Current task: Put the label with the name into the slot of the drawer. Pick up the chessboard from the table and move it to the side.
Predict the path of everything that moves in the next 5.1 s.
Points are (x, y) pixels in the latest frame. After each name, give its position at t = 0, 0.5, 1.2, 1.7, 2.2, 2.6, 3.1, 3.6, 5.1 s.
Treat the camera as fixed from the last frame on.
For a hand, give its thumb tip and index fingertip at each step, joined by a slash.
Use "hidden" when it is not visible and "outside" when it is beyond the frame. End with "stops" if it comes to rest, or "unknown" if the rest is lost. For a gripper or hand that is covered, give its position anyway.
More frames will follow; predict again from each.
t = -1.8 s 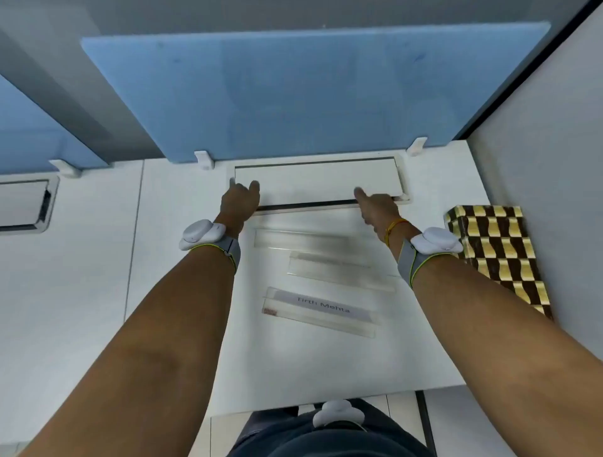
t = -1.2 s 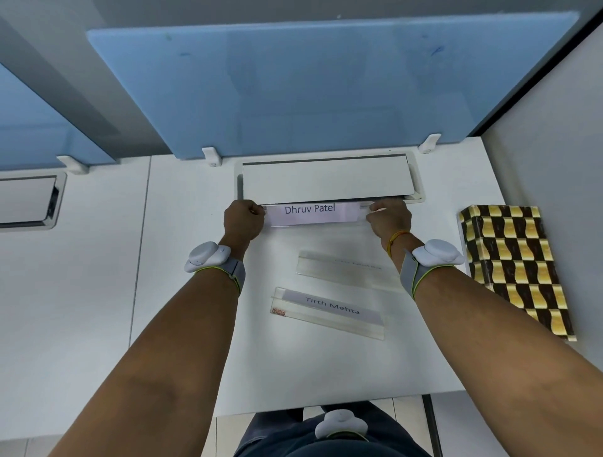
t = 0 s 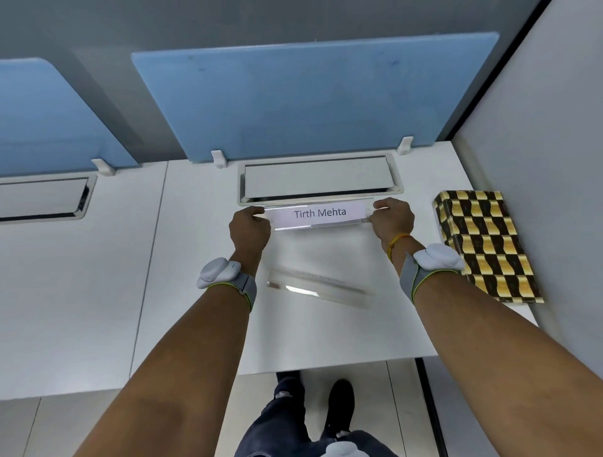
Tirth Mehta acrylic nameplate: (319, 214) (309, 208) stops
Tirth Mehta acrylic nameplate: (318, 287) (318, 287) (323, 292) (315, 235) (316, 237) (302, 238) stops
gold and black checkered box lid: (487, 245) (487, 245) (487, 245) (487, 245) (487, 245) (487, 245) (486, 251) (471, 257) (406, 227)
left hand: (259, 222)/(263, 212) (258, 211)/(260, 203) (270, 275)/(270, 286) (261, 252)/(265, 246) (261, 225)/(265, 227) (346, 198)/(348, 203) (478, 202)/(455, 192) (461, 198)/(426, 200) (358, 193)/(363, 220)
right hand: (372, 217)/(370, 205) (349, 206)/(355, 206) (371, 284)/(379, 295) (361, 241)/(366, 234) (363, 225)/(369, 227) (412, 217)/(415, 219) (502, 272)/(536, 290) (525, 271)/(535, 292) (494, 223)/(486, 238)

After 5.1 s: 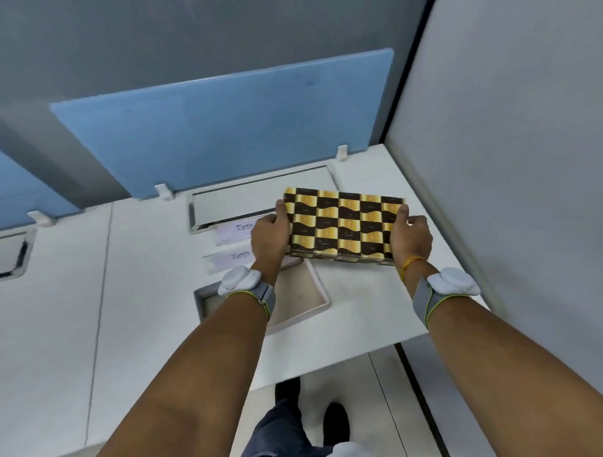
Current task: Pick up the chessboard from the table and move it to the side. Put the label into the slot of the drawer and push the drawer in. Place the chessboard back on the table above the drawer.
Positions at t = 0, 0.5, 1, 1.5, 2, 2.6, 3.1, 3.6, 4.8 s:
Tirth Mehta acrylic nameplate: (243, 229) (243, 229) (243, 229) (249, 232) (265, 315) (268, 318) (268, 318) (268, 318) hidden
Tirth Mehta acrylic nameplate: (240, 257) (240, 257) (240, 257) (240, 257) (240, 257) (240, 257) (245, 245) (252, 287) (264, 308)
gold and black checkered box lid: (343, 224) (388, 238) (400, 239) (400, 239) (400, 239) (400, 239) (400, 239) (400, 239) (394, 238)
shallow cardboard box base: (278, 297) (278, 297) (278, 297) (278, 297) (278, 297) (258, 297) stops
left hand: (285, 201)/(296, 225) (346, 203)/(342, 215) (207, 214)/(209, 230) (182, 239)/(193, 259) (196, 335)/(203, 356) (193, 282)/(193, 289) (190, 254)/(199, 264) (186, 308)/(196, 313) (352, 227)/(342, 232)
right hand: (409, 207)/(410, 221) (424, 210)/(434, 222) (299, 196)/(304, 213) (301, 205)/(302, 225) (317, 282)/(322, 299) (298, 246)/(308, 243) (288, 217)/(289, 230) (292, 252)/(296, 260) (430, 245)/(440, 254)

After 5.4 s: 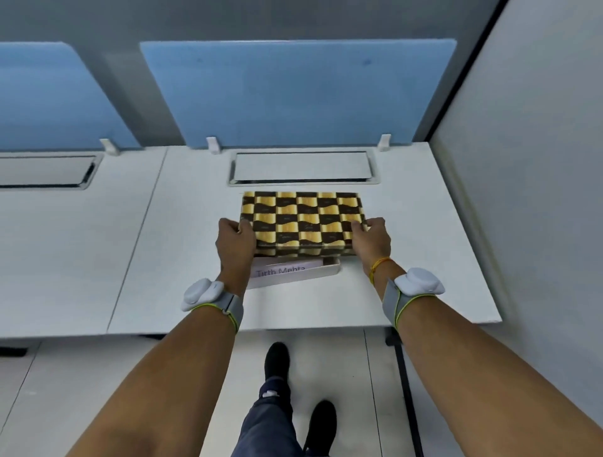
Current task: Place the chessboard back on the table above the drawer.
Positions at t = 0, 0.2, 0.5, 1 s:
gold and black checkered box lid: (302, 222) (285, 240) (278, 244) (296, 229)
shallow cardboard box base: (294, 277) (294, 277) (282, 281) hidden
left hand: (240, 223)/(240, 232) (225, 245)/(223, 255) (219, 244)/(215, 251) (247, 220)/(239, 221)
right hand: (356, 223)/(364, 226) (343, 239)/(347, 238) (339, 243)/(339, 240) (344, 217)/(352, 219)

